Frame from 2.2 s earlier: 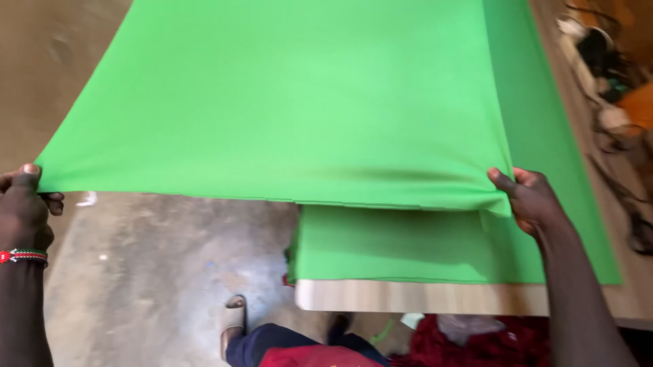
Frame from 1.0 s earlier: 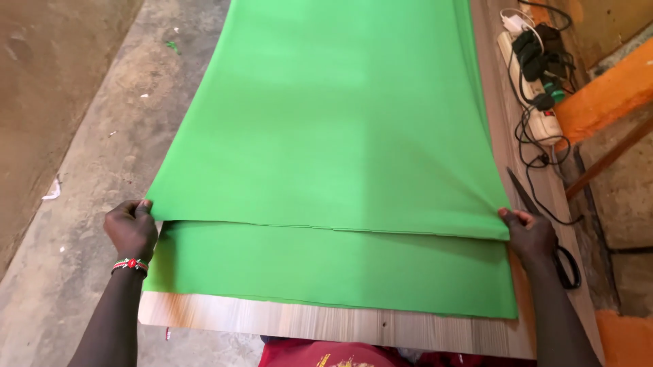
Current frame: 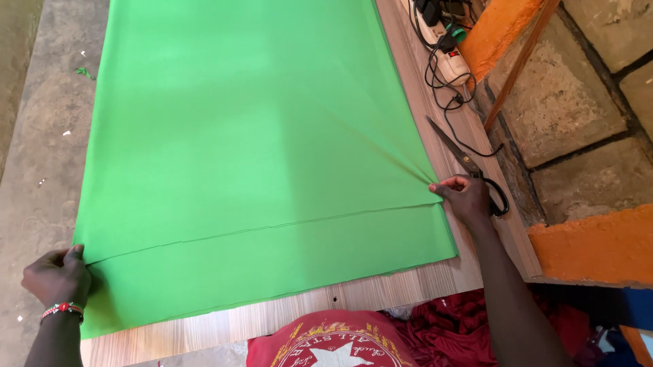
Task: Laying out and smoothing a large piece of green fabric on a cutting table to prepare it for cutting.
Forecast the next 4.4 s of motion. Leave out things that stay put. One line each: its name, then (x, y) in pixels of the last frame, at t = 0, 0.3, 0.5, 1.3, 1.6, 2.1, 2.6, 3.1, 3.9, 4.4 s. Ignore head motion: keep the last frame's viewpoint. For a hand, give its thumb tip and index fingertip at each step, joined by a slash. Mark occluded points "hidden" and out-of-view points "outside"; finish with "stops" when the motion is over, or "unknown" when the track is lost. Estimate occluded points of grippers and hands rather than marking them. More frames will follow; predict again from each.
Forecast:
large green fabric sheet: (245, 112) (248, 123) (257, 134) (276, 150) (278, 152) (272, 157) (292, 161) (295, 159) (290, 164) (285, 159)
left hand: (77, 241)/(73, 247) (75, 259)/(70, 261) (73, 269)/(71, 272) (72, 297)/(73, 297) (70, 303)/(70, 305) (70, 309)/(71, 314) (77, 309)/(76, 317) (73, 317)/(75, 324) (68, 323)/(72, 326) (70, 327)/(74, 326)
right hand: (430, 186)/(440, 190) (436, 202)/(443, 206) (440, 211)/(446, 213) (448, 231)/(456, 233) (448, 232)/(455, 233) (448, 236)/(455, 240) (455, 235)/(464, 238) (456, 237)/(464, 238) (459, 242)/(467, 244) (456, 245)/(465, 249)

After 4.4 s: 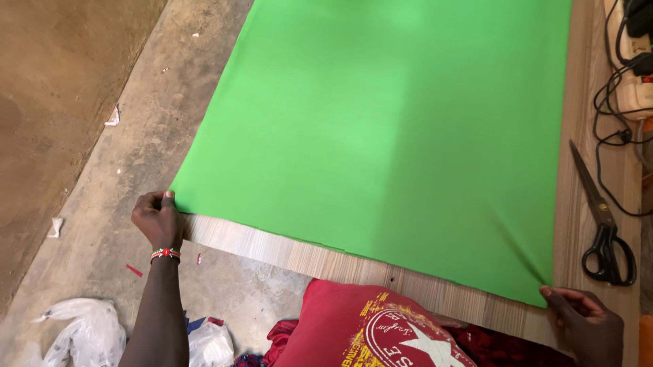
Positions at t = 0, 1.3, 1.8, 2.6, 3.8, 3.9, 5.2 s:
large green fabric sheet: (388, 127) (385, 116) (385, 114) (366, 34) (366, 34) (366, 34) (343, 29)
left hand: (167, 195)/(170, 195) (413, 175)/(388, 130) (410, 179)/(388, 135) (411, 183)/(391, 140) (265, 116)/(270, 112) (237, 84)/(237, 75) (234, 79)/(234, 77)
right hand: (543, 290)/(550, 299) (539, 291)/(542, 294) (542, 291)/(544, 294) (560, 274)/(557, 275) (325, 130)/(326, 100) (325, 129)/(324, 98) (320, 126)/(323, 96)

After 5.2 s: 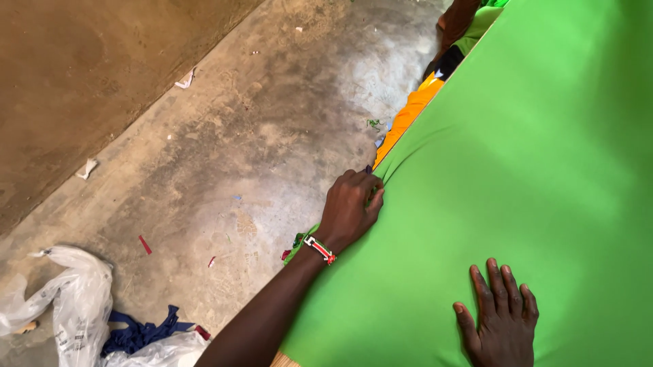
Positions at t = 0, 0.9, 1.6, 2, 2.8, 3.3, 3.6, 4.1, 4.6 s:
large green fabric sheet: (531, 194) (531, 188) outside stops
left hand: (377, 195)/(378, 192) (376, 185)/(366, 191) (387, 147)/(369, 130) (477, 202)/(491, 152) (493, 295)/(473, 236) (480, 285)/(475, 237) (475, 281)/(472, 234) (426, 346)/(419, 299) outside/(398, 334)

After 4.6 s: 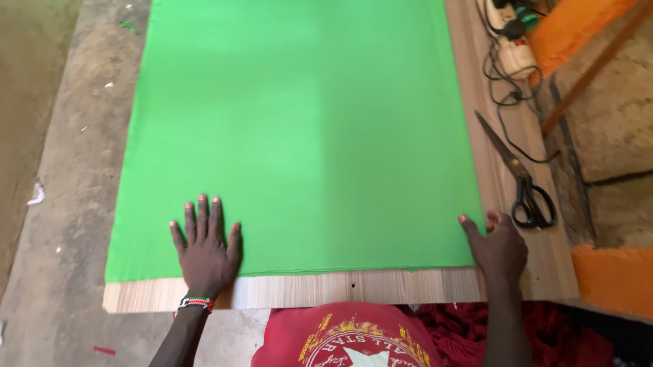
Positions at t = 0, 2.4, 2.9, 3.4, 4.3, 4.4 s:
left hand: (239, 225)/(217, 200) (241, 226)/(218, 202) (240, 228)/(218, 204) (243, 233)/(217, 205) (202, 156)/(183, 138) (201, 147)/(176, 125)

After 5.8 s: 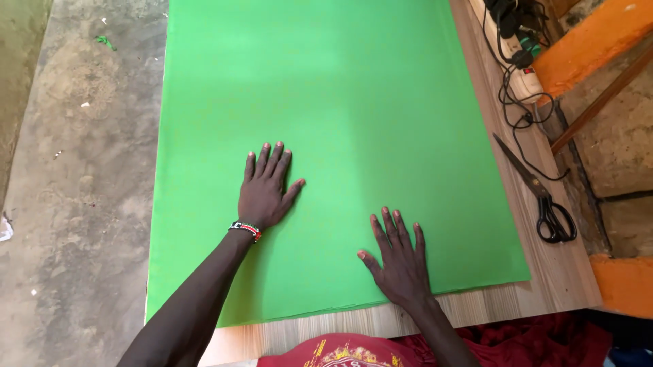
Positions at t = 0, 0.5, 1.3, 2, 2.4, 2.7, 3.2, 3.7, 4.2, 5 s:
left hand: (302, 180)/(289, 150) (379, 176)/(359, 143) (426, 246)/(407, 204) (435, 272)/(420, 232) (392, 235)/(385, 229) (366, 222)/(338, 193) (369, 248)/(349, 215) (314, 237)/(290, 212) (288, 268)/(259, 236) (288, 323)/(269, 282)
right hand: (360, 253)/(373, 217) (380, 319)/(372, 270) (605, 222)/(509, 169) (406, 211)/(410, 187) (407, 219)/(407, 208) (407, 221)/(405, 212) (409, 221)/(404, 213) (412, 224)/(406, 214) (417, 248)/(411, 234) unknown

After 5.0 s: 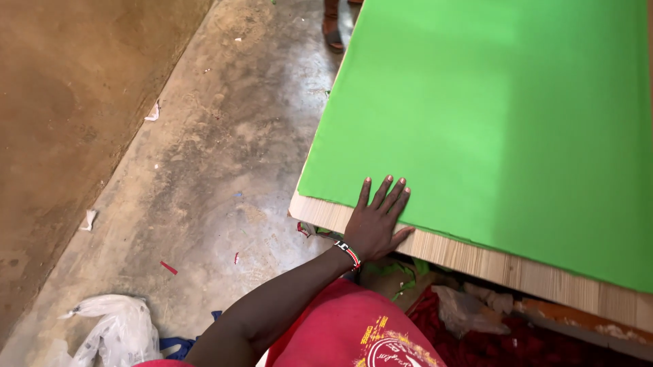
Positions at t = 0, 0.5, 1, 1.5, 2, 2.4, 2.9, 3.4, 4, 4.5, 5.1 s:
large green fabric sheet: hidden hidden outside (141, 52) (195, 73) (156, 69) (188, 19) (205, 30) (198, 93) (171, 105) (151, 99)
left hand: (417, 228)/(410, 191) (357, 254)/(357, 254) (100, 144)/(134, 149) (54, 116)/(103, 118) (196, 192)/(212, 186) (185, 187)/(179, 188) (163, 167)/(155, 170) (187, 163)/(189, 170) (113, 167)/(114, 162) (125, 178)/(143, 158) (156, 177)/(169, 178)

